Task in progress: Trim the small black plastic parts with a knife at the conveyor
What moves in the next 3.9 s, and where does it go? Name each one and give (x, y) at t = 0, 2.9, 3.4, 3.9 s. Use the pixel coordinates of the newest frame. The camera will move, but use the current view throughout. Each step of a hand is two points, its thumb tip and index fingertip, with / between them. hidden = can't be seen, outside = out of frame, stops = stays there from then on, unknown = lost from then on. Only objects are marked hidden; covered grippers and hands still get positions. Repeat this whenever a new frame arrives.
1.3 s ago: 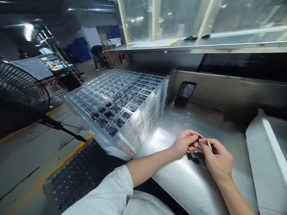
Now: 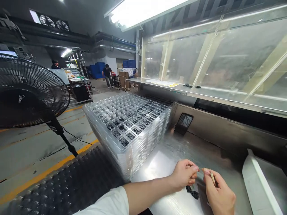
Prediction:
small trimming knife with pale handle: (212, 177) (194, 173) hidden hidden
left hand: (204, 168)/(197, 169) outside/(278, 148) outside outside
right hand: (204, 172)/(204, 172) (196, 176)/(192, 176) (197, 177)/(196, 182) (197, 178)/(196, 181)

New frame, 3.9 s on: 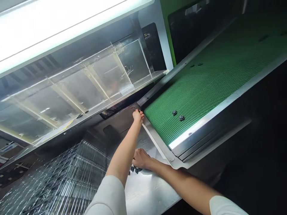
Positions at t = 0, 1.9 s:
small black plastic part: (175, 113) (157, 123)
small black plastic part: (182, 118) (162, 126)
left hand: (139, 107)/(141, 110) (161, 121)/(154, 126)

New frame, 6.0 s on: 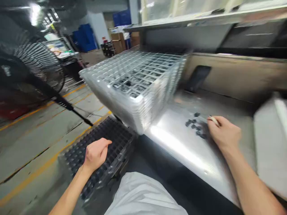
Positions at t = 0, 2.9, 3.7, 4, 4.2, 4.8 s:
small trimming knife with pale handle: (215, 121) hidden (240, 125) (240, 124) (239, 124) (235, 123)
left hand: (106, 145)/(113, 144) (228, 113)/(231, 115) (233, 116)/(229, 113) (239, 116)/(231, 117) (239, 117)/(233, 118) (232, 115)/(230, 116)

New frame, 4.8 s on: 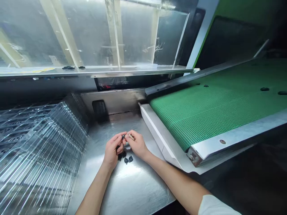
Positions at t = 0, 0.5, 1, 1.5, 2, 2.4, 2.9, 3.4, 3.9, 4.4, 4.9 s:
small trimming knife with pale handle: (131, 137) (131, 134) (127, 134) (125, 136) (124, 136) stops
small black plastic part: (123, 137) (123, 135) (121, 134) (119, 133) stops
left hand: (124, 135)/(127, 132) (123, 134)/(126, 133) (120, 134)/(124, 132) stops

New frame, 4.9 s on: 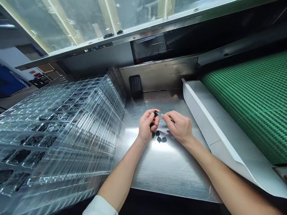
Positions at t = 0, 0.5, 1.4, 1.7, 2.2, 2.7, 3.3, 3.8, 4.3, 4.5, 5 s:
small trimming knife with pale handle: (162, 115) (168, 118) (158, 127) (167, 121) (173, 116) (174, 114) (169, 117) (166, 116) (161, 117) stops
small black plastic part: (156, 113) (162, 116) hidden hidden hidden hidden hidden hidden hidden hidden hidden
small black plastic part: hidden hidden (156, 123) (161, 117) (163, 119) (162, 117) (162, 116) (158, 115) stops
left hand: (156, 112)/(159, 112) (162, 115)/(164, 115) (152, 112)/(152, 114) (150, 113)/(150, 114) (161, 115)/(160, 117) (162, 115)/(162, 116) (162, 115)/(160, 117) (158, 113)/(159, 112) (156, 111)/(157, 111) stops
right hand: (163, 116)/(165, 120) (163, 116)/(165, 123) (157, 127)/(151, 122) (159, 119)/(157, 114) (164, 113)/(163, 118) (163, 115)/(161, 112) (163, 117)/(158, 113) (163, 115)/(160, 114) (161, 117)/(161, 121) stops

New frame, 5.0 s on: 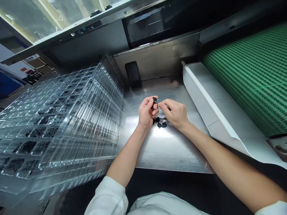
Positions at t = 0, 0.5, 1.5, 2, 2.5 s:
small trimming knife with pale handle: (159, 103) (160, 103) (167, 103) (173, 101) (167, 106)
left hand: (154, 98)/(156, 98) (155, 98)/(158, 98) (159, 102)/(161, 104) (161, 97)/(159, 104) unknown
right hand: (160, 103)/(162, 109) (161, 103)/(162, 108) (160, 105)/(164, 107) (164, 101)/(167, 104) (160, 105)/(163, 108)

